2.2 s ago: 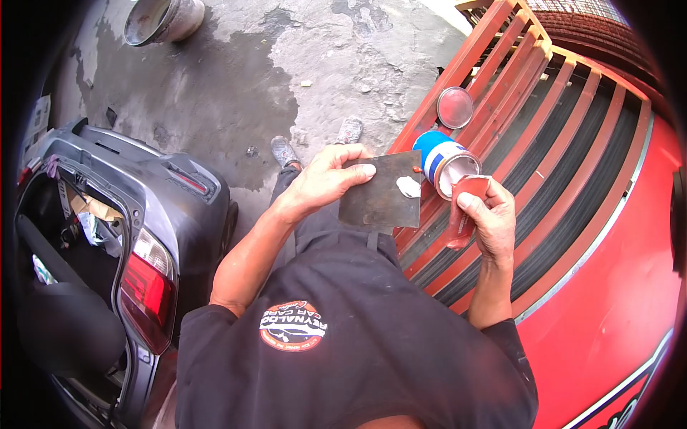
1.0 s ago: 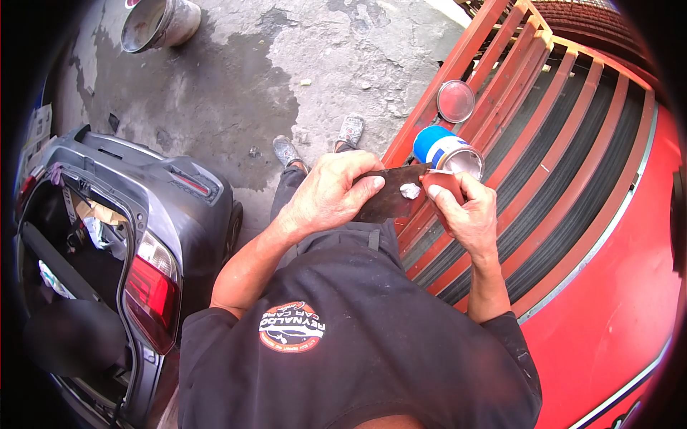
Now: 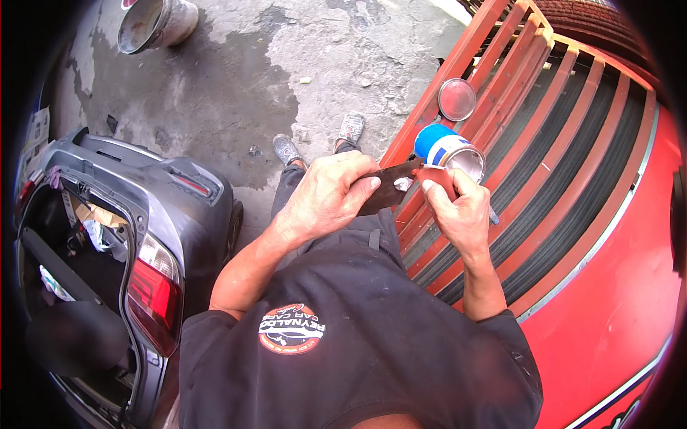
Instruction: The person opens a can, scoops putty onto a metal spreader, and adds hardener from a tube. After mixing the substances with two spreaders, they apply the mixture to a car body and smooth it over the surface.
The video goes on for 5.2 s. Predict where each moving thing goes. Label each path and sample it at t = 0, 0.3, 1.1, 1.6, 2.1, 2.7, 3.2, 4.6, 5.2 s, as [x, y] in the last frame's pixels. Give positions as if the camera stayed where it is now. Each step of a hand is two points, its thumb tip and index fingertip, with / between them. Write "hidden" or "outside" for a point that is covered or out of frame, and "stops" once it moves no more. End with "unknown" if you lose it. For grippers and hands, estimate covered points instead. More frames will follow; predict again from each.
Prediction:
metal spreader (mixing plate): [384, 187] [370, 183] [385, 152] [390, 135] [386, 133] [387, 133] [366, 128] [361, 134] [283, 131]
red hardener tube: [437, 188] [461, 198] [455, 139] [443, 133] [435, 140] [438, 140] [445, 140] [440, 83] [387, 103]
left hand: [377, 183]/[373, 175] [360, 166]/[359, 168] [374, 141]/[372, 136] [372, 140]/[375, 129] [363, 148]/[372, 134] [364, 156]/[377, 137] [345, 130]/[343, 120] [338, 133]/[340, 127] [260, 149]/[264, 137]
right hand: [432, 184]/[436, 182] [454, 182]/[453, 174] [442, 151]/[447, 145] [433, 146]/[438, 145] [421, 140]/[425, 148] [415, 137]/[417, 145] [426, 129]/[426, 137] [451, 88]/[443, 75] [312, 161]/[306, 148]

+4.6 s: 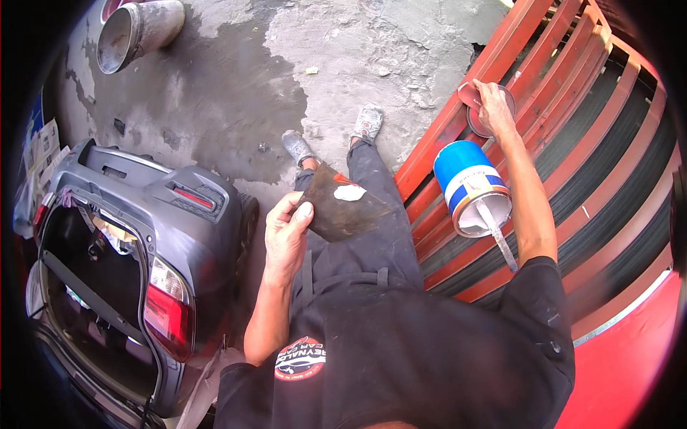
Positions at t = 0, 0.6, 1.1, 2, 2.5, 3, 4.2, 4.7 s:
metal spreader (mixing plate): [341, 204] [223, 254] [155, 347] [164, 382] [164, 371] [163, 367] [144, 355] [139, 344]
metal spreader (applicator blade): hidden [263, 287] [196, 356] [170, 378] [139, 364] [127, 350] [125, 359] [132, 342]
red hardener tube: [470, 97] [324, 275] hidden hidden hidden hidden hidden hidden
left hand: [310, 208]/[315, 195] [210, 263]/[211, 248] [141, 343]/[137, 331] [162, 386]/[152, 369] [160, 370]/[150, 363] [154, 363]/[145, 354] [136, 351]/[127, 339] [132, 343]/[131, 335]
right hand: [485, 100]/[475, 81] [264, 282]/[258, 261] [188, 373]/[157, 349] [182, 383]/[178, 388] [154, 364]/[149, 378] [143, 353]/[143, 367] [141, 370]/[135, 374] [159, 357]/[148, 358]

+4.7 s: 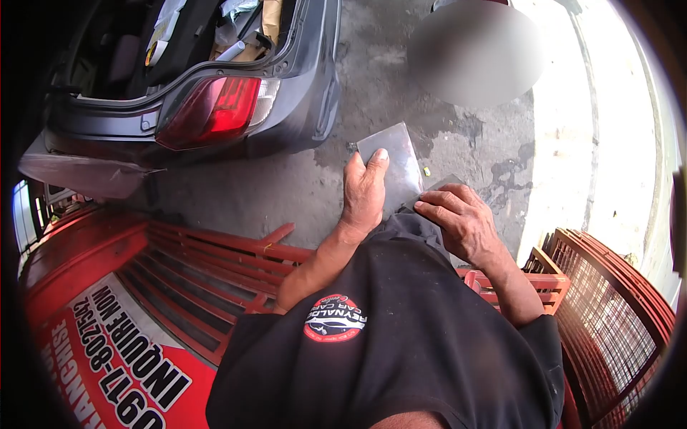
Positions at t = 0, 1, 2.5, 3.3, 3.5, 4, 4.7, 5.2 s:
metal spreader (mixing plate): [391, 166] [407, 189] [383, 151] [413, 176] [398, 166] [383, 162] [378, 169] [363, 170]
metal spreader (applicator blade): [440, 191] [424, 206] [418, 196] [441, 170] [432, 195] [436, 170] [405, 197] [425, 158]
left hand: [379, 149]/[392, 152] [405, 172]/[407, 181] [374, 145]/[383, 139] [403, 160]/[416, 160] [393, 154]/[400, 148] [369, 150]/[379, 145] [369, 164]/[374, 162] [344, 151]/[355, 144]
right hand: [440, 223]/[422, 202] [437, 215]/[416, 197] [438, 227]/[418, 207] [447, 192]/[433, 170] [439, 214]/[422, 198] [452, 188]/[433, 165] [425, 225]/[396, 206] [439, 177]/[414, 156]

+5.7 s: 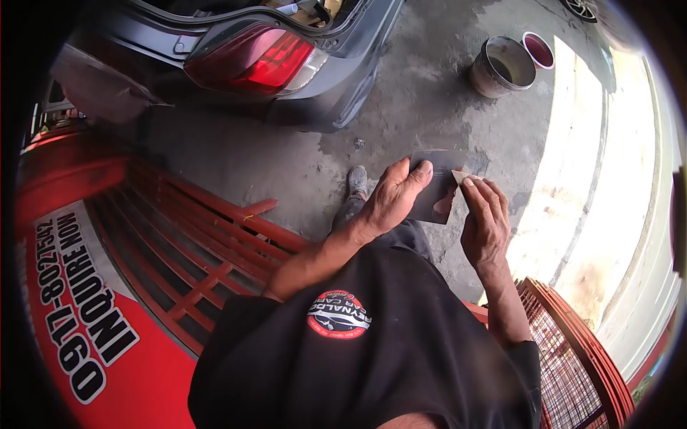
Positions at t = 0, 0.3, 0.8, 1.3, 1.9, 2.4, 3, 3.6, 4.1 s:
metal spreader (mixing plate): [434, 187] [414, 172] [422, 172] [440, 198] [427, 188] [436, 194] [424, 155] [391, 82] [374, 49]
metal spreader (applicator blade): [464, 184] [446, 213] [457, 192] [456, 196] [457, 210] [482, 203] [464, 194] [432, 87] [411, 60]
left hand: [428, 165]/[438, 166] [407, 156]/[413, 156] [414, 161]/[421, 151] [445, 179]/[447, 177] [421, 176]/[433, 167] [435, 177]/[443, 168] [416, 143]/[421, 145] [383, 66]/[397, 67] [365, 39]/[374, 47]
right hand: [471, 204]/[465, 180] [451, 239]/[434, 217] [465, 212]/[453, 190] [463, 213]/[453, 191] [456, 235]/[451, 215] [480, 226]/[470, 212] [467, 224]/[458, 195] [435, 112]/[417, 90] [421, 76]/[401, 59]

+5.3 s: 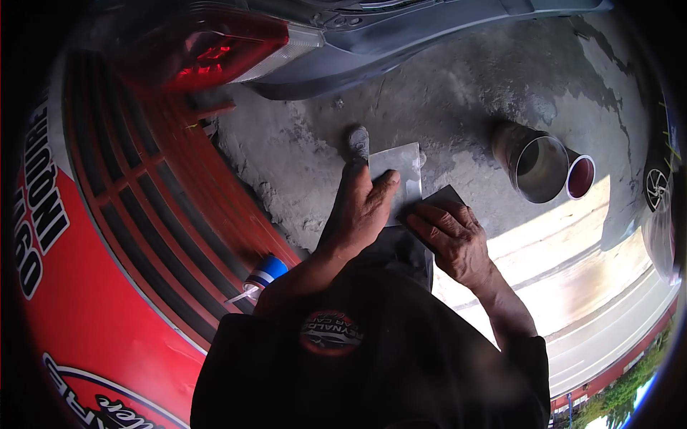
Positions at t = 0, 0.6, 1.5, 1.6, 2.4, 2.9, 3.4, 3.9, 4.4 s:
metal spreader (mixing plate): [394, 182] [344, 115] [387, 94] [391, 96] [430, 105] [421, 91] [441, 99] [429, 83] [409, 84]
metal spreader (applicator blade): [435, 209] [401, 130] [415, 113] [444, 107] [461, 111] [473, 91] [486, 94] [458, 101] [471, 89]
left hand: [392, 175]/[392, 169] [338, 105]/[344, 104] [371, 83]/[383, 79] [378, 84]/[391, 77] [426, 101]/[420, 89] [406, 80]/[412, 76] [432, 90]/[434, 89] [419, 76]/[423, 74] [396, 83]/[394, 74]
right hand: [430, 241]/[413, 217] [404, 158]/[382, 129] [415, 149]/[395, 120] [440, 134]/[427, 106] [460, 135]/[445, 113] [470, 114]/[463, 86] [481, 115]/[476, 86] [459, 132]/[446, 105] [476, 103]/[462, 81]

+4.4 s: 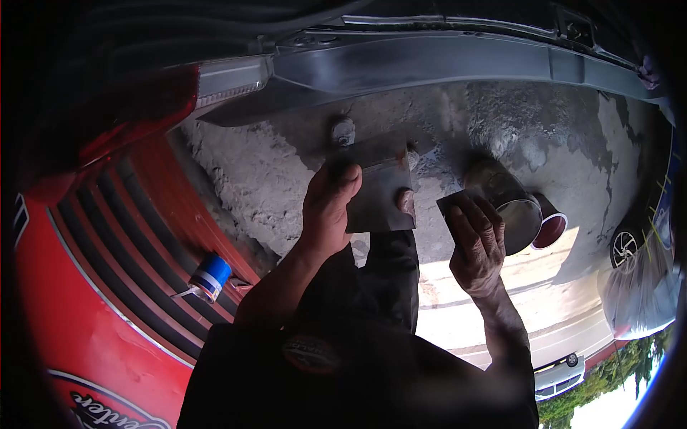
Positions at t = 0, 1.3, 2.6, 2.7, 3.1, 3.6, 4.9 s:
metal spreader (mixing plate): [375, 183] [371, 185] [394, 185] [396, 186] [345, 171] [290, 181] [246, 175]
metal spreader (applicator blade): [459, 210] [468, 211] [472, 206] [470, 210] [434, 227] [410, 175] [406, 100]
left hand: [355, 181]/[358, 158] [362, 176]/[378, 156] [382, 189]/[380, 162] [394, 199]/[392, 175] [328, 167]/[328, 151] [289, 177]/[285, 174] [245, 170]/[242, 170]
right hand: [458, 226]/[452, 202] [476, 227]/[473, 208] [460, 226]/[466, 202] [459, 228]/[464, 201] [429, 246]/[434, 224] [418, 182]/[418, 169] [380, 107]/[406, 81]

